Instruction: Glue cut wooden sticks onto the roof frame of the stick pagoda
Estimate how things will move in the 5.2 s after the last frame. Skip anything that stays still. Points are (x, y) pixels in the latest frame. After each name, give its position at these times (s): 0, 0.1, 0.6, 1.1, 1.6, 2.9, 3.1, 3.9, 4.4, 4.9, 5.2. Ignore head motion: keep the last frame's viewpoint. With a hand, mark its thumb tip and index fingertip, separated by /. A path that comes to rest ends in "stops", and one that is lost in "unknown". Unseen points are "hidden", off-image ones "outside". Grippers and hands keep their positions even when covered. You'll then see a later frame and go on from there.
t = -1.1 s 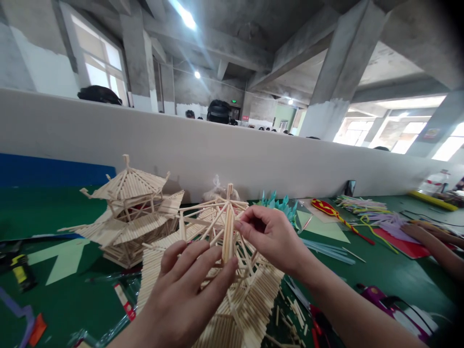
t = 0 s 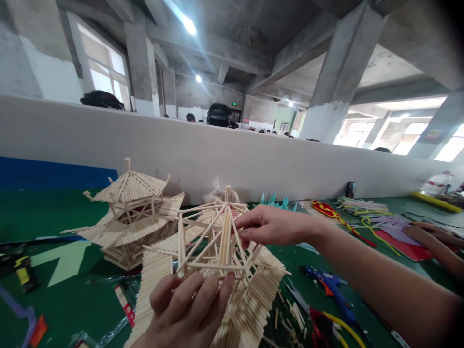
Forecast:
left hand: (218, 311)/(231, 287) (217, 313)/(232, 286) (222, 308)/(235, 283) (201, 279)/(216, 268) (241, 229)/(234, 250) (221, 261)/(234, 259) (220, 262)/(235, 259) (224, 265)/(239, 254) (226, 267)/(240, 254) (221, 269)/(234, 255) (223, 269)/(234, 257)
right hand: (245, 238)/(238, 252) (245, 240)/(239, 253) (243, 252)/(235, 257) (255, 224)/(256, 233) (229, 218)/(226, 228) (239, 235)/(231, 243) (239, 235)/(232, 244) (236, 237)/(231, 241) (238, 245)/(225, 229) (238, 244)/(226, 227) (237, 237)/(231, 208)

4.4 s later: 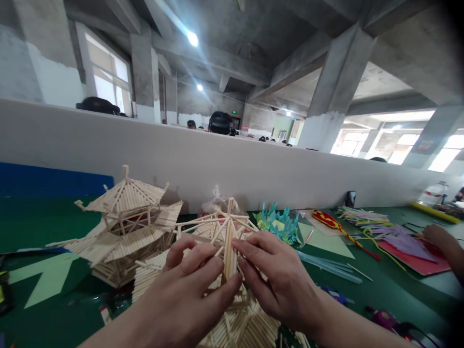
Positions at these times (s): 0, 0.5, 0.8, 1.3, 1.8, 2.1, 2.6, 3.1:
left hand: (231, 293)/(246, 277) (225, 296)/(239, 277) (227, 296)/(239, 279) (224, 294)/(237, 276) (224, 294)/(236, 277) (227, 293)/(237, 274) (224, 295)/(236, 281) (233, 292)/(243, 278)
right hand: (244, 266)/(229, 247) (244, 265)/(231, 244) (243, 256)/(236, 223) (237, 256)/(234, 217) (237, 253)/(238, 214) (236, 251)/(238, 214) (237, 246)/(239, 213) (238, 247)/(239, 215)

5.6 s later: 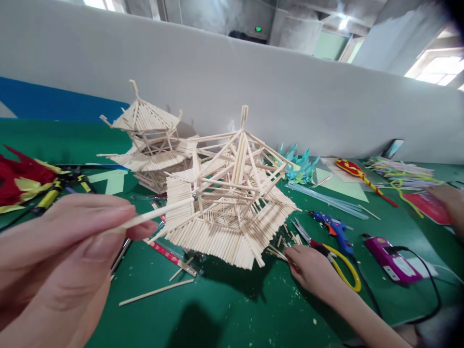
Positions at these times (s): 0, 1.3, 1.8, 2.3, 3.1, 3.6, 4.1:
longer wooden stick: (278, 253) (305, 301) (280, 292) (278, 284) (283, 273) stops
right hand: (296, 262)/(287, 264) (304, 311)/(294, 305) (279, 292)/(271, 287) (276, 277)/(273, 279) (281, 265)/(275, 266) (289, 261)/(274, 264) (281, 257)/(289, 276)

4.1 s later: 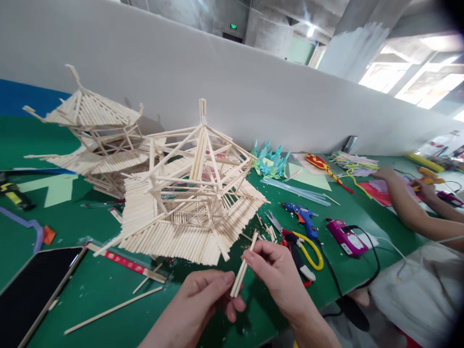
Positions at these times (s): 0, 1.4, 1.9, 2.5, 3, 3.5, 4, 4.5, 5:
short wooden stick: (237, 278) (232, 277) (238, 277) (239, 291) stops
longer wooden stick: (246, 265) (239, 265) (245, 266) (252, 278) (251, 279) (252, 281) stops
red-handled scissors: hidden (288, 249) (312, 253) (283, 314) (278, 322) stops
left hand: (238, 274)/(245, 301) (241, 279)/(242, 290) (245, 280)/(246, 294) (247, 294)/(249, 311) (245, 296)/(246, 320) (247, 298)/(248, 323) (251, 299)/(250, 319) (249, 300)/(249, 318) (252, 298)/(254, 315)
right hand: (244, 251)/(253, 268) (300, 261)/(300, 242) (303, 261)/(304, 244) outside/(259, 301) outside/(252, 325) (279, 334)/(260, 341) (280, 337)/(258, 325) (274, 312)/(268, 336) (276, 309)/(262, 342)

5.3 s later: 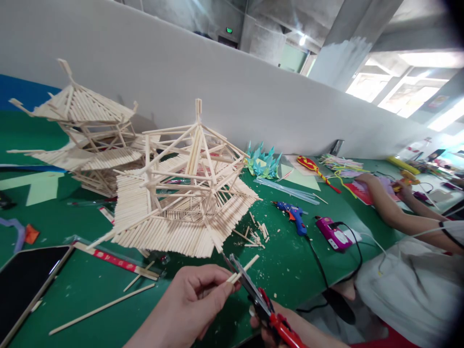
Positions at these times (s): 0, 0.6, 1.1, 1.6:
longer wooden stick: (245, 270) (245, 270) (245, 276) (224, 268)
red-handled scissors: (268, 309) (266, 309) (262, 316) (286, 295)
left hand: (243, 282)/(243, 299) (240, 282)/(242, 301) (240, 290)/(244, 309) (227, 267)/(226, 279)
right hand: (266, 302)/(255, 327) (257, 292)/(250, 322) (253, 304)/(240, 329) (281, 333)/(262, 295)

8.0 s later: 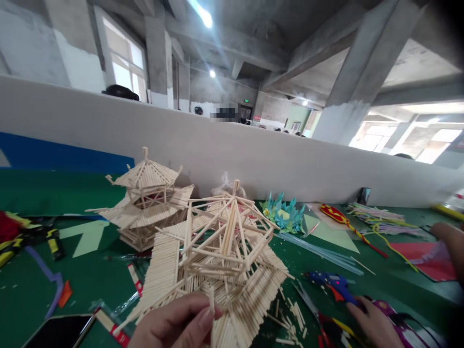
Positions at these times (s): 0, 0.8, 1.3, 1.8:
blue hot glue gun: (336, 288) (317, 248) (307, 247) (303, 247)
right hand: (348, 298)/(351, 301) (317, 278)/(318, 262) (307, 270)/(305, 244) (302, 273)/(304, 252)

